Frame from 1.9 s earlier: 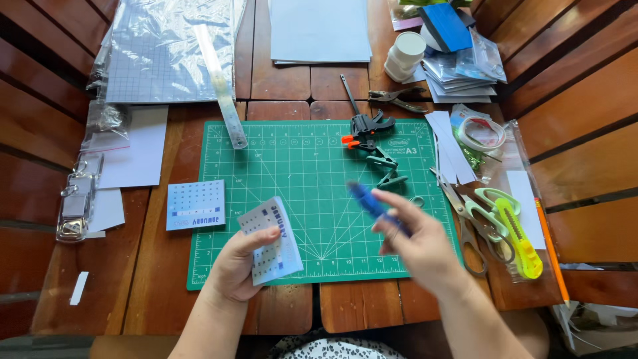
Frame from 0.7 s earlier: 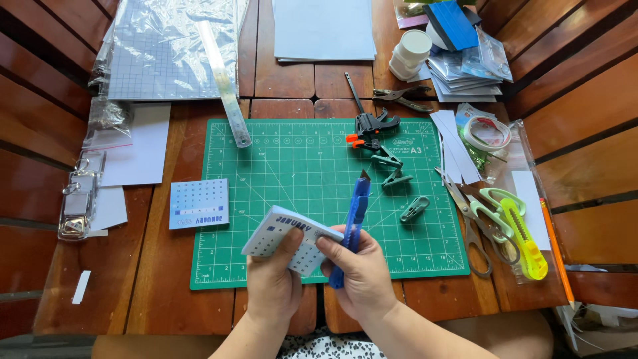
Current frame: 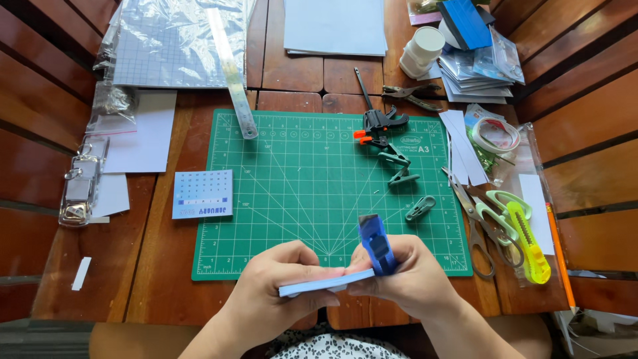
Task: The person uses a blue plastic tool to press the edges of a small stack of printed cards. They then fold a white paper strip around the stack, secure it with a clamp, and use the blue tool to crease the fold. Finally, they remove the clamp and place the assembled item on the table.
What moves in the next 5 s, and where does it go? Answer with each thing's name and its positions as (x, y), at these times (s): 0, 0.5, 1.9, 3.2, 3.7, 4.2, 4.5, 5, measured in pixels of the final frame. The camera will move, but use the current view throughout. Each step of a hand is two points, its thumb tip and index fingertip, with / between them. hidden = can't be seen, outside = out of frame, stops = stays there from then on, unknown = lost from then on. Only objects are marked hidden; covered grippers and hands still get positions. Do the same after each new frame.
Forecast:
stack of printed calendar cards: (325, 283) (328, 287) (344, 317) (350, 328) (346, 325) (333, 271) (335, 222) (334, 222)
blue utility knife: (378, 246) (380, 252) (396, 231) (356, 268) (366, 265) (382, 233) (392, 181) (369, 184)
left hand: (335, 299)/(343, 271) (339, 300)/(343, 283) (344, 318)/(352, 300) (351, 331)/(356, 322) (346, 326)/(353, 313) (333, 273)/(341, 256) (335, 226)/(343, 212) (334, 227)/(338, 215)
right hand: (349, 287)/(352, 279) (353, 294)/(355, 285) (406, 245)/(391, 232) (369, 267)/(342, 262) (378, 264)/(353, 258) (392, 229)/(372, 216) (403, 177)/(387, 172) (381, 182)/(360, 184)

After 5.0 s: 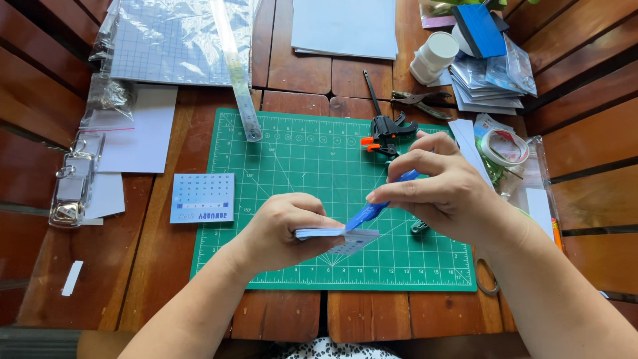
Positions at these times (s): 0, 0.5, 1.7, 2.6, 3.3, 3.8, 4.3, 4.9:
stack of printed calendar cards: (341, 238) (336, 246) (331, 262) (321, 232) (319, 234) (314, 234) (316, 236) (319, 237)
blue utility knife: (381, 201) (398, 200) (415, 221) (390, 229) (379, 230) (379, 239) (362, 242) (348, 251)
left hand: (340, 242)/(346, 232) (336, 251)/(343, 238) (332, 264)/(341, 253) (320, 233)/(327, 220) (320, 234)/(325, 223) (317, 234)/(322, 224) (318, 236)/(325, 225) (320, 240)/(327, 228)
right hand: (394, 201)/(371, 201) (407, 200)/(391, 201) (430, 216)/(412, 215) (404, 245)/(393, 221) (395, 246)/(381, 225) (398, 252)/(384, 234) (388, 254)/(369, 240) (378, 263)/(357, 253)

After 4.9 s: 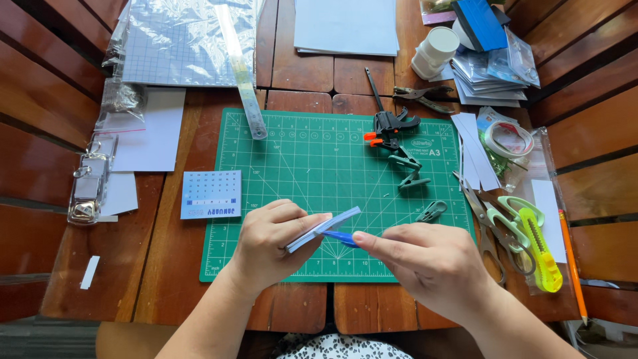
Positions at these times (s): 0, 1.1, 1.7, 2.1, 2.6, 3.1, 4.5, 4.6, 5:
stack of printed calendar cards: (323, 227) (327, 224) (329, 225) (329, 227) (344, 247) (322, 238) (327, 203) (327, 198) (331, 194)
blue utility knife: (351, 239) (347, 239) (342, 246) (332, 251) (380, 205) (385, 199) (393, 209) stops
left hand: (324, 231)/(330, 218) (328, 228)/(334, 216) (330, 229)/(337, 217) (329, 229)/(336, 218) (345, 249)/(352, 240) (325, 233)/(325, 234) (325, 205)/(319, 190) (326, 199)/(316, 172) (321, 197)/(324, 168)
right hand: (381, 250)/(359, 240) (381, 251)/(356, 240) (380, 254)/(353, 247) (372, 258)/(342, 251) (393, 206)/(372, 204) (382, 204)/(380, 190) (343, 208)/(337, 187) (345, 204)/(336, 185) (343, 197)/(335, 176)

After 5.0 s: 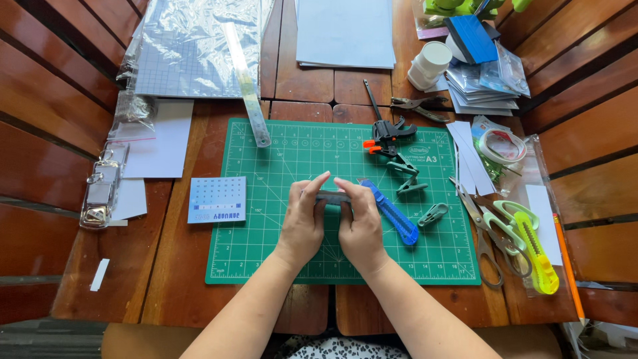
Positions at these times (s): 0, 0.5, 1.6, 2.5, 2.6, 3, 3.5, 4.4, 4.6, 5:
stack of printed calendar cards: (333, 197) (334, 201) (336, 204) (350, 207) (351, 206) (354, 206) (306, 213) (290, 221) (291, 221) (269, 215)
left hand: (323, 201)/(326, 173) (326, 203)/(334, 194) (322, 205)/(325, 200) (335, 204)/(334, 200) (334, 204)/(332, 208) (340, 208)/(336, 210) (316, 205)/(318, 195) (295, 212)/(291, 199) (297, 212)/(294, 202) (273, 204)/(265, 194)
right hand: (344, 201)/(336, 180) (343, 203)/(338, 198) (343, 206)/(338, 184) (340, 213)/(341, 205) (341, 211)/(347, 211) (343, 208)/(345, 208) (342, 210)/(344, 184) (336, 232)/(336, 221) (334, 233)/(335, 223) (473, 176)/(481, 167)

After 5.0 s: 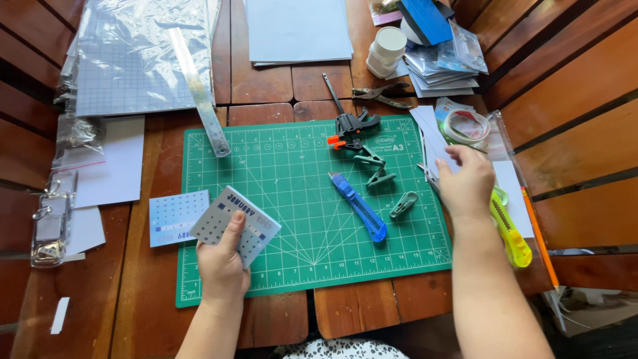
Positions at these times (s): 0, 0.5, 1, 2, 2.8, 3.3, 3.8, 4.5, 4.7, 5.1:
stack of printed calendar cards: (235, 226) (242, 227) (242, 228) (263, 238) (261, 235) (265, 237) (265, 237) (257, 236) (276, 231) (296, 218)
white paper strip: (436, 137) (439, 137) (445, 117) (280, 218) (300, 251) (301, 249) (302, 249) (293, 249) (282, 269) (258, 247)
left hand: (237, 215)/(230, 205) (244, 217)/(238, 208) (244, 218)/(240, 207) (280, 223)/(275, 224) (275, 225)/(272, 230) (275, 224)/(272, 229) (282, 230)/(279, 223) (278, 235)/(274, 224) (289, 235)/(285, 233) (282, 226)/(274, 213)
right hand: (440, 160)/(447, 149) (439, 163)/(452, 151) (457, 145)/(459, 138) (295, 240)/(308, 239) (299, 240)/(299, 230) (297, 238)/(297, 225) (302, 240)/(298, 227) (296, 245)/(292, 231) (299, 235)/(298, 196) (303, 219)/(299, 220)

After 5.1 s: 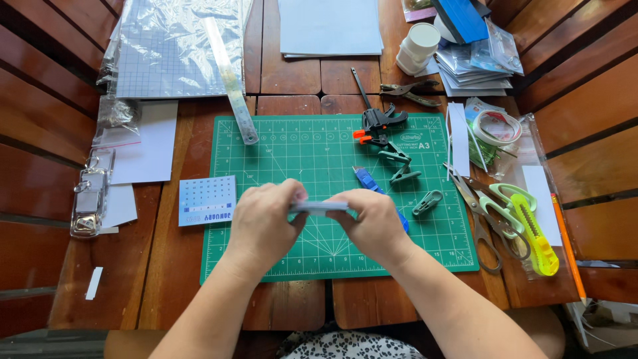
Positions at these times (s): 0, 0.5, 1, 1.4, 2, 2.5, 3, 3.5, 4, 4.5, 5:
stack of printed calendar cards: (319, 207) (320, 189) (317, 184) (319, 182) (318, 182) (317, 179) (316, 183) stops
white paper strip: (284, 232) (259, 207) (254, 204) (255, 201) (253, 201) (253, 197) (251, 202) stops
left hand: (304, 215)/(298, 201) (298, 195)/(310, 162) (293, 188)/(314, 158) (294, 189)/(309, 168) (293, 189)/(307, 176) (292, 189)/(306, 174) (291, 189)/(305, 173) (294, 190)/(306, 174) (294, 192)/(307, 171) (292, 192)/(307, 168) (292, 192)/(306, 160)
right hand: (326, 209)/(323, 209) (332, 192)/(331, 171) (331, 190)/(326, 167) (329, 186)/(323, 173) (327, 185)/(323, 176) (327, 183)/(321, 172) (326, 186)/(320, 175) (327, 187)/(319, 176) (329, 188)/(319, 180) (329, 186)/(317, 175) (326, 193)/(318, 168)

